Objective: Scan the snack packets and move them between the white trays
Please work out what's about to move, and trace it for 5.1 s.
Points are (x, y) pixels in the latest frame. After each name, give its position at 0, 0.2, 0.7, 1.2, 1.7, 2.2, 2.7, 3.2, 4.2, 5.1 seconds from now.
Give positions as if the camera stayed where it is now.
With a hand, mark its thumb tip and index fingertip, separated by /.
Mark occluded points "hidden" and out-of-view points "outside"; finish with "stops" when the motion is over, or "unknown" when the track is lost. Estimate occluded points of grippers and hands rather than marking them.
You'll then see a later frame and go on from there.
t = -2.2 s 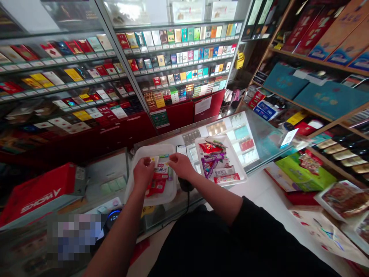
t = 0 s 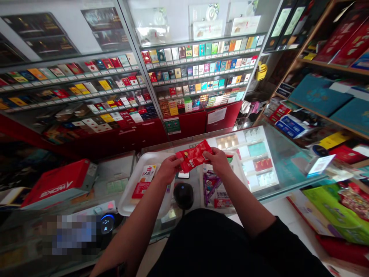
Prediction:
red snack packet: (194, 155) (193, 151) (186, 157) (185, 162) (183, 165) (176, 164) (153, 165) (148, 176) (170, 165) (170, 165)
left hand: (185, 159)/(184, 157) (187, 159)/(185, 156) (180, 155)/(179, 154) (177, 161)/(175, 154) (174, 164)/(173, 159) (170, 164)/(167, 161) (149, 168)/(147, 165) (138, 179)/(136, 176) (166, 165)/(166, 163) (204, 167)/(207, 163)
right hand: (203, 152)/(205, 153) (201, 154)/(203, 153) (199, 161)/(200, 161) (201, 167)/(198, 162) (198, 172)/(197, 169) (195, 168)/(194, 164) (175, 169)/(173, 165) (164, 173)/(162, 171) (185, 163)/(184, 161) (206, 167)/(204, 163)

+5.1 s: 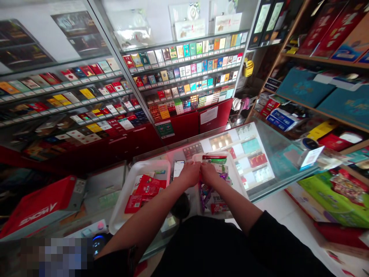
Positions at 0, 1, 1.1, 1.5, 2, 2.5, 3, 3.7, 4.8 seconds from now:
small pink candy box: hidden (201, 162) (201, 162) (198, 161) (196, 162) (195, 162) (195, 162) (190, 163) (178, 172)
left hand: (197, 173)/(201, 167) (198, 168)/(200, 166) (198, 169)/(198, 163) (195, 165)/(196, 161) (192, 164)/(194, 159) (192, 164)/(194, 158) (192, 162)/(192, 160) (185, 163)/(186, 161) (176, 183)/(174, 171)
right hand: (200, 172)/(198, 167) (208, 166)/(208, 162) (209, 166)/(208, 160) (205, 164)/(203, 158) (204, 164)/(202, 158) (203, 162)/(200, 157) (201, 163)/(203, 155) (197, 166)/(197, 157) (181, 187)/(183, 168)

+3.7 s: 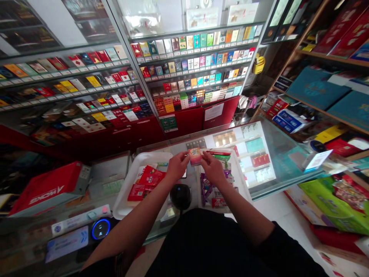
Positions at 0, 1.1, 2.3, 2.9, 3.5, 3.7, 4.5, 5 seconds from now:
small pink candy box: (195, 156) (183, 163) (162, 170) (163, 168) stops
left hand: (190, 157)/(191, 154) (180, 175)/(178, 163) (153, 173)/(154, 166) (190, 169)/(190, 163) (211, 177)/(211, 170) (212, 178)/(212, 171) (208, 169)/(209, 165) (199, 167)/(200, 162)
right hand: (201, 160)/(201, 152) (184, 179)/(187, 162) (156, 184)/(160, 164) (198, 172)/(198, 162) (229, 175)/(225, 169) (230, 175)/(226, 171) (232, 166)/(230, 166) (226, 165)/(225, 167)

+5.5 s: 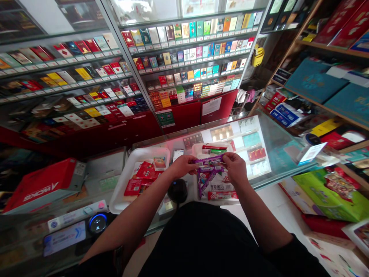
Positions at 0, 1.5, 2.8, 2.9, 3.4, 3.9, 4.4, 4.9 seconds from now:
purple candy stick: (210, 160) (187, 168) (156, 195) (156, 195) (159, 192) stops
left hand: (200, 167)/(201, 166) (172, 168)/(174, 168) (149, 209)/(150, 196) (148, 207)/(149, 196) (150, 191)/(153, 186) (175, 175)/(177, 172) (194, 168)/(197, 171) (205, 172)/(205, 170)
right hand: (222, 155)/(224, 155) (203, 164)/(199, 160) (158, 175)/(156, 175) (158, 175)/(157, 176) (164, 170)/(162, 171) (189, 163)/(186, 161) (215, 164)/(214, 164) (218, 167)/(217, 167)

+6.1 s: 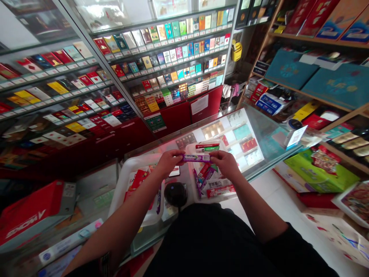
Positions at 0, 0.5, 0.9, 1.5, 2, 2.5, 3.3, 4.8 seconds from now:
purple candy stick: (197, 158) (187, 158) (188, 160) (186, 163) (184, 166) (182, 163) (171, 172) (151, 203)
left hand: (186, 156)/(185, 154) (175, 160)/(173, 157) (176, 166)/(175, 160) (173, 164)/(174, 164) (171, 165)/(169, 161) (168, 164)/(167, 160) (156, 171)/(158, 166) (142, 215)/(145, 203)
right hand: (211, 158)/(209, 154) (206, 160)/(201, 157) (205, 160)/(202, 160) (203, 160)/(202, 159) (199, 162)/(197, 159) (198, 161)/(197, 157) (187, 168)/(181, 160) (153, 181)/(153, 182)

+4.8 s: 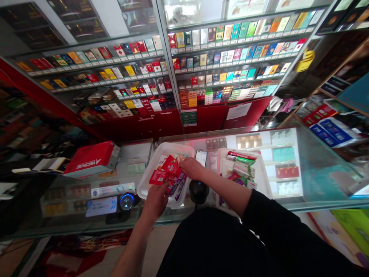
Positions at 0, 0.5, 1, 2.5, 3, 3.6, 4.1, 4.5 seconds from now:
green snack packet: (243, 160) (243, 160) (243, 160) (238, 157) (239, 157) (228, 157) (211, 160) (203, 164)
left hand: (165, 194)/(170, 185) (170, 189)/(173, 184) (185, 175)/(186, 172) (229, 161)/(233, 156) (231, 152)/(231, 153) (220, 151)/(218, 150) (200, 155)/(199, 145) (193, 158)/(191, 150)
right hand: (182, 168)/(181, 170) (184, 167)/(184, 168) (200, 162)/(197, 161) (248, 160)/(244, 160) (246, 156)/(244, 156) (239, 162)/(236, 156) (223, 165)/(220, 156) (215, 167)/(211, 160)

